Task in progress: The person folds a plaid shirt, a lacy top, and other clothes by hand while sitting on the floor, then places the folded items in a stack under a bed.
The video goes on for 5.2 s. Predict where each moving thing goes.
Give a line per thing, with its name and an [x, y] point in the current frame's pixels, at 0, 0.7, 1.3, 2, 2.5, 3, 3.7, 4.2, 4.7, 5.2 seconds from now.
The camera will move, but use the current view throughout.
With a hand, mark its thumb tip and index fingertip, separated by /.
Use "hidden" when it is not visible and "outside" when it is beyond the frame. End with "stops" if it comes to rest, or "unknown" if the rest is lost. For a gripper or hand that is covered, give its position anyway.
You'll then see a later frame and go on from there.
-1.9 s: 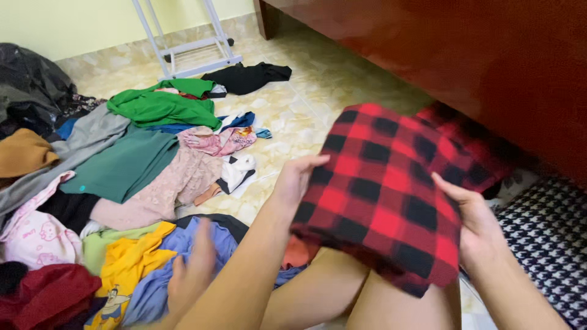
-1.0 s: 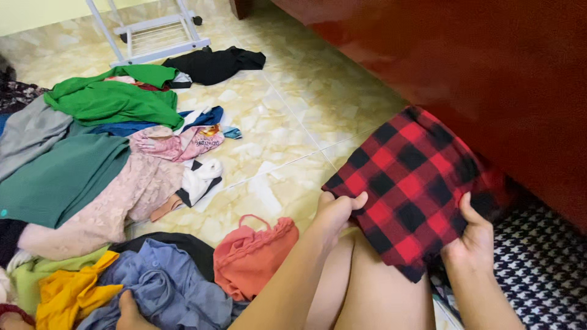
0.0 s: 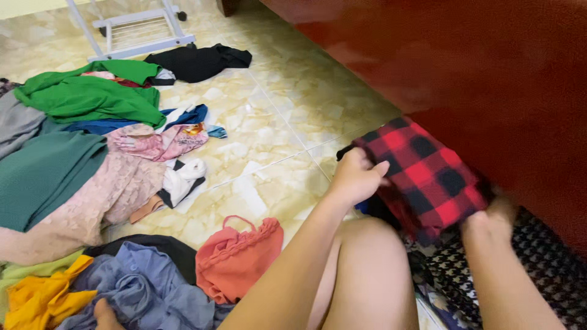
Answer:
red and black plaid shirt: [420, 179] [398, 169] [349, 189] stops
coral pink camisole: [237, 259] [237, 259] [237, 259] [222, 260] [229, 243] [268, 203] [272, 209] [270, 226] [88, 111] outside
periwinkle blue shirt: [142, 290] [142, 290] [142, 290] [142, 290] [201, 307] [186, 300] outside outside stops
pale pink lace top: [92, 206] [92, 206] [92, 206] [92, 206] [92, 206] [92, 206] [92, 206] [92, 206] [54, 221] [67, 206]
left hand: [387, 169]/[383, 160] [352, 170]/[341, 171] [270, 267]/[273, 267] [169, 315]/[157, 303] [136, 293]/[130, 286] outside [90, 251]/[86, 233] [77, 231]/[80, 237] [110, 253]/[113, 236] [68, 214]/[44, 211]
right hand: [495, 174]/[494, 161] [460, 174]/[482, 184] [268, 287]/[270, 271] [235, 307]/[224, 268] [246, 271]/[248, 261] [281, 228]/[284, 227] [284, 219]/[281, 229] [270, 245]/[268, 244] [52, 184]/[80, 154] [219, 280]/[214, 284]

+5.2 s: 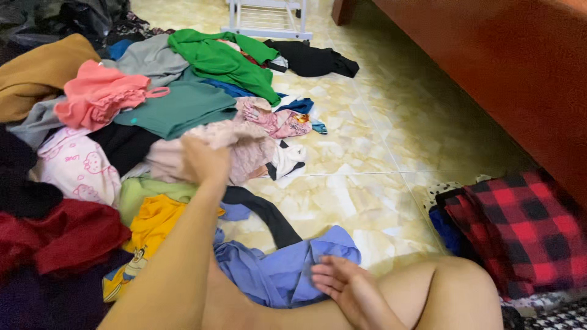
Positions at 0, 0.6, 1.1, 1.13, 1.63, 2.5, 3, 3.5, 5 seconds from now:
pale pink lace top: [220, 151] [373, 205] [373, 204] [375, 202] [292, 204] [298, 178] [278, 189] [341, 220] [329, 249]
left hand: [227, 159]/[211, 150] [425, 273]/[403, 253] [371, 192]/[358, 202] [356, 172]/[347, 186] [231, 218]/[194, 224] [238, 126]/[243, 116] [271, 223]/[265, 227] [355, 224]/[341, 218] [356, 209]/[339, 231]
right hand: [331, 263]/[322, 264] [432, 254]/[404, 235] [375, 245]/[371, 242] [376, 243]/[372, 238] [376, 233]/[362, 227] [373, 240]/[366, 233] [347, 239]/[344, 233] [357, 238]/[351, 230] [361, 259]/[350, 236]

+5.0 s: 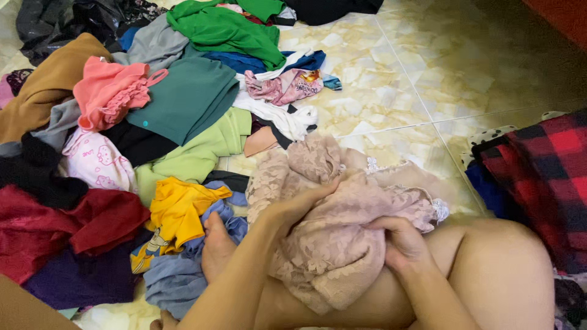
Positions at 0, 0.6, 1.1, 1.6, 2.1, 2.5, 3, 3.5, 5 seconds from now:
pale pink lace top: [335, 220] [338, 222] [341, 229] [324, 208] [332, 112] [326, 179] [333, 154] [312, 185] [347, 137]
left hand: [341, 179]/[338, 201] [332, 212]/[333, 221] [326, 213]/[330, 222] [305, 124]/[294, 133] [256, 94]/[234, 81] [263, 232]/[253, 229] [230, 111]/[235, 118] [203, 136]/[204, 139] [211, 90]/[216, 86]
right hand: [366, 229]/[359, 204] [382, 194]/[368, 192] [370, 203]/[354, 205] [397, 183]/[374, 189] [440, 122]/[431, 126] [371, 242]/[394, 238] [451, 152]/[437, 143] [448, 147]/[454, 153] [473, 113]/[464, 113]

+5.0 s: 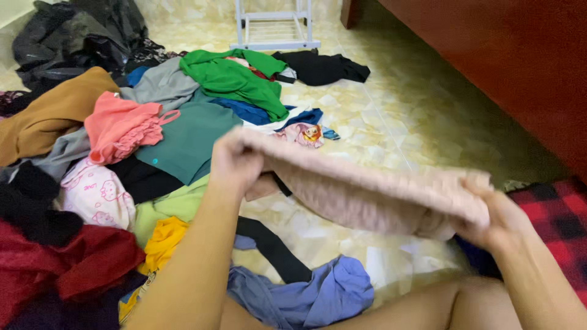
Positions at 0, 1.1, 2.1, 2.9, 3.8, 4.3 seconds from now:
pale pink lace top: [362, 191] [311, 167] [303, 157] [369, 181] [324, 205] [311, 221]
left hand: [247, 138]/[248, 135] [212, 152]/[216, 158] [261, 167]/[248, 177] [345, 204]/[338, 190] [241, 211]/[220, 213] [200, 242]/[189, 236]
right hand: [465, 180]/[457, 178] [416, 193]/[418, 189] [314, 198]/[301, 167] [367, 174]/[360, 187] [366, 198]/[366, 212] [412, 216]/[413, 215]

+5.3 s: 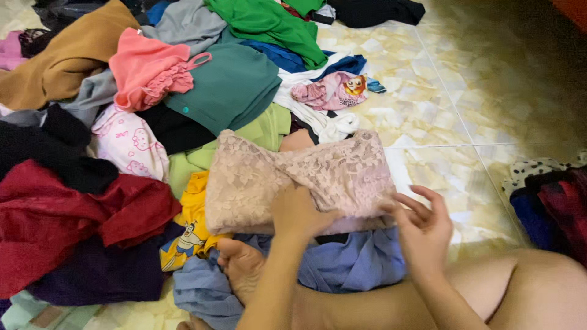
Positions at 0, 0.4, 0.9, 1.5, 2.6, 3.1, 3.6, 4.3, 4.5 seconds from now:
pale pink lace top: [298, 183] [294, 184] [298, 184] [308, 187] [311, 197] [387, 168] [363, 194] [383, 198] [384, 197]
left hand: [333, 219]/[307, 198] [335, 226]/[331, 188] [293, 208]/[297, 205] [249, 191]/[223, 194] [300, 207]/[283, 210] [365, 177]/[353, 161] [344, 230]/[334, 219] [381, 245]/[379, 235] [385, 245]/[381, 241]
right hand: [395, 222]/[411, 191] [373, 220]/[391, 186] [385, 229]/[395, 194] [374, 202]/[390, 201] [306, 273]/[302, 258] [440, 186]/[434, 167] [391, 238]/[397, 231] [396, 241]/[402, 238] [386, 251]/[397, 257]

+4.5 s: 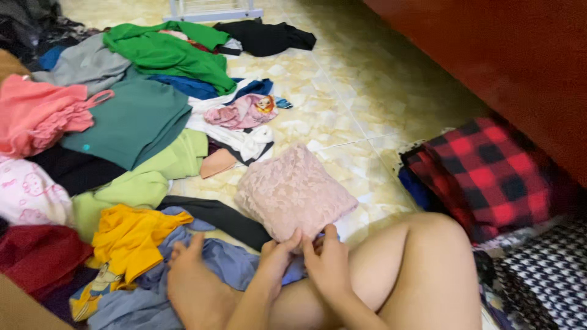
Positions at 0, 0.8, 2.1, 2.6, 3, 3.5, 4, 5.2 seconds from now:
left hand: [302, 236]/[303, 235] [300, 262]/[301, 246] [303, 237]/[291, 232] [298, 240]/[291, 237] [312, 252]/[314, 242] [274, 222]/[291, 226] [303, 213]/[294, 218] [295, 221]/[283, 217]
right hand: [304, 241]/[316, 244] [300, 231]/[313, 243] [307, 215]/[313, 220] [310, 216]/[316, 218] [312, 223]/[314, 222] [307, 226]/[308, 220] [310, 231]/[304, 241] [271, 211]/[286, 191]

